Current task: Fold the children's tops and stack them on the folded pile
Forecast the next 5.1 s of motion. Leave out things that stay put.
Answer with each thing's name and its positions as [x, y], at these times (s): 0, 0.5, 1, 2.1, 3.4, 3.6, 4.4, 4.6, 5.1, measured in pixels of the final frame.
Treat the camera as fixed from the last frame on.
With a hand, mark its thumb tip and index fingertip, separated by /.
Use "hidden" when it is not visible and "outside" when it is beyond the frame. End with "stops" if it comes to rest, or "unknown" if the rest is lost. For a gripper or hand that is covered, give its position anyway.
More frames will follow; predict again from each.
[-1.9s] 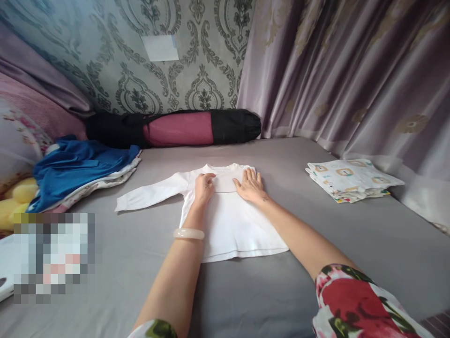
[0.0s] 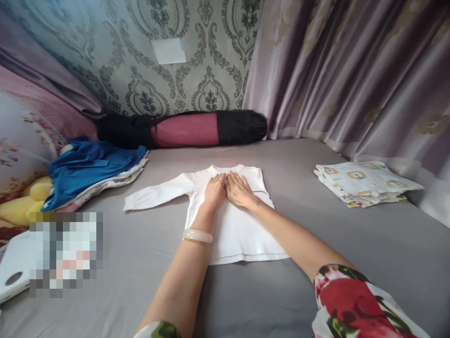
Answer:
left hand: [222, 184]/[227, 175] [228, 184]/[225, 176] [223, 180]/[222, 174] [226, 182]/[220, 176] [221, 187]/[215, 178] [221, 187]/[215, 178] [242, 233]/[236, 208] [228, 224]/[222, 205] [221, 221]/[216, 203]
right hand: [226, 185]/[227, 175] [244, 180]/[250, 171] unknown

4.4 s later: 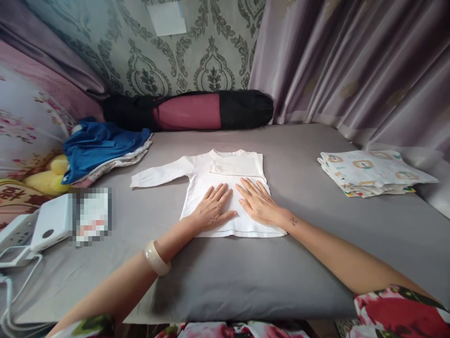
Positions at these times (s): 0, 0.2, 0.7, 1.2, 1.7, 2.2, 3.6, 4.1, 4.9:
left hand: [236, 213]/[232, 191] [224, 205]/[220, 188] [218, 201]/[214, 185] unknown
right hand: [241, 201]/[236, 186] [239, 194]/[236, 187] [205, 162]/[209, 155] [205, 159]/[211, 152] unknown

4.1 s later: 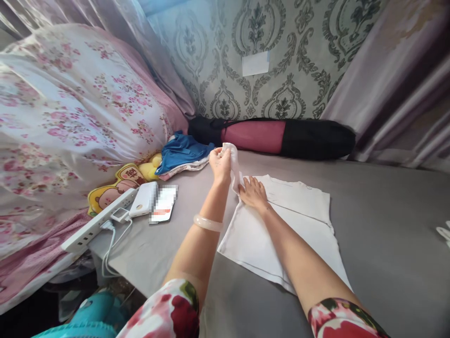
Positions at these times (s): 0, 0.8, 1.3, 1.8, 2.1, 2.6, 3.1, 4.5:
left hand: [228, 150]/[224, 149] [274, 184]/[272, 178] [258, 184]/[262, 177] [253, 197]/[256, 185] [252, 197]/[254, 187] [278, 203]/[281, 189] [274, 196]/[273, 184] [270, 191]/[263, 184]
right hand: [241, 185]/[245, 178] [293, 184]/[281, 185] [286, 190]/[286, 184] [299, 196]/[298, 188] [303, 196]/[306, 189] [280, 188]/[275, 181] [277, 190]/[275, 183] [283, 193]/[287, 186]

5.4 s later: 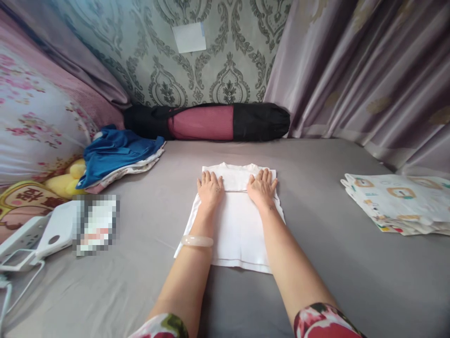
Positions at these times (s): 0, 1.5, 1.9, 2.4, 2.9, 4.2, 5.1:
white long-sleeved children's top: [236, 212] [236, 212] [236, 212] [237, 214] [236, 216] [238, 195] [238, 184]
left hand: [219, 178]/[213, 173] [222, 221]/[226, 204] [198, 233]/[200, 215] [187, 245]/[176, 251] [188, 246]/[180, 247] [199, 186]/[198, 184] [212, 178]/[210, 166]
right hand: [254, 176]/[262, 171] [246, 217]/[243, 200] [279, 238]/[273, 221] [290, 252]/[298, 258] [288, 251]/[295, 254] [282, 194]/[283, 194] [260, 194]/[264, 174]

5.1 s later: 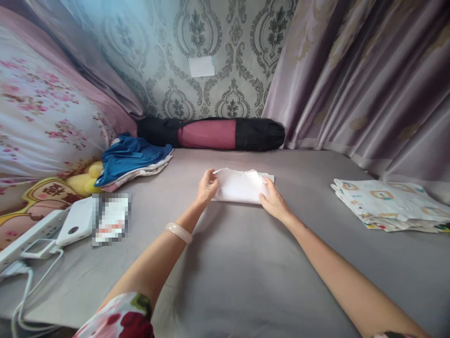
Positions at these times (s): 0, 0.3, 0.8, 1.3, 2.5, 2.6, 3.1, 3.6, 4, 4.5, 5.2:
left hand: [217, 181]/[215, 170] [218, 180]/[217, 169] [220, 181]/[216, 169] [210, 183]/[209, 182] [203, 194]/[200, 194] [205, 189]/[203, 188] [236, 182]/[240, 177] [237, 184]/[239, 177] [235, 183]/[237, 176] [228, 182]/[228, 176] [237, 183]/[234, 177]
right hand: [261, 194]/[264, 177] [260, 191]/[262, 174] [259, 191]/[264, 174] [282, 187]/[278, 187] [279, 202]/[280, 206] [279, 195]/[278, 198] [241, 181]/[239, 174] [241, 184]/[239, 176] [240, 182]/[239, 175] [234, 183]/[235, 174] [243, 183]/[244, 174]

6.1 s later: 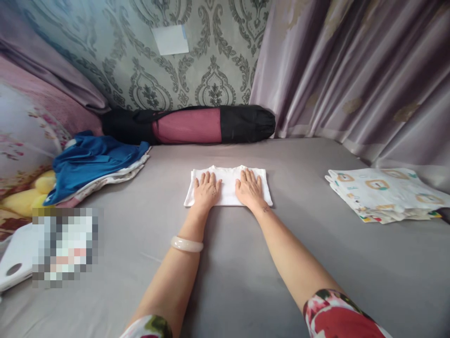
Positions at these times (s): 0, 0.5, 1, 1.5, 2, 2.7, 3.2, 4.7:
left hand: [220, 181]/[213, 174] [213, 179]/[205, 174] [207, 178]/[201, 173] [201, 178]/[196, 172] [190, 172]/[191, 170] [171, 176]/[171, 175] [172, 176]/[172, 175] [160, 178]/[158, 175]
right hand: [238, 180]/[242, 171] [242, 179]/[249, 171] [248, 176]/[255, 170] [254, 175]/[262, 170] [234, 178]/[238, 169] unknown

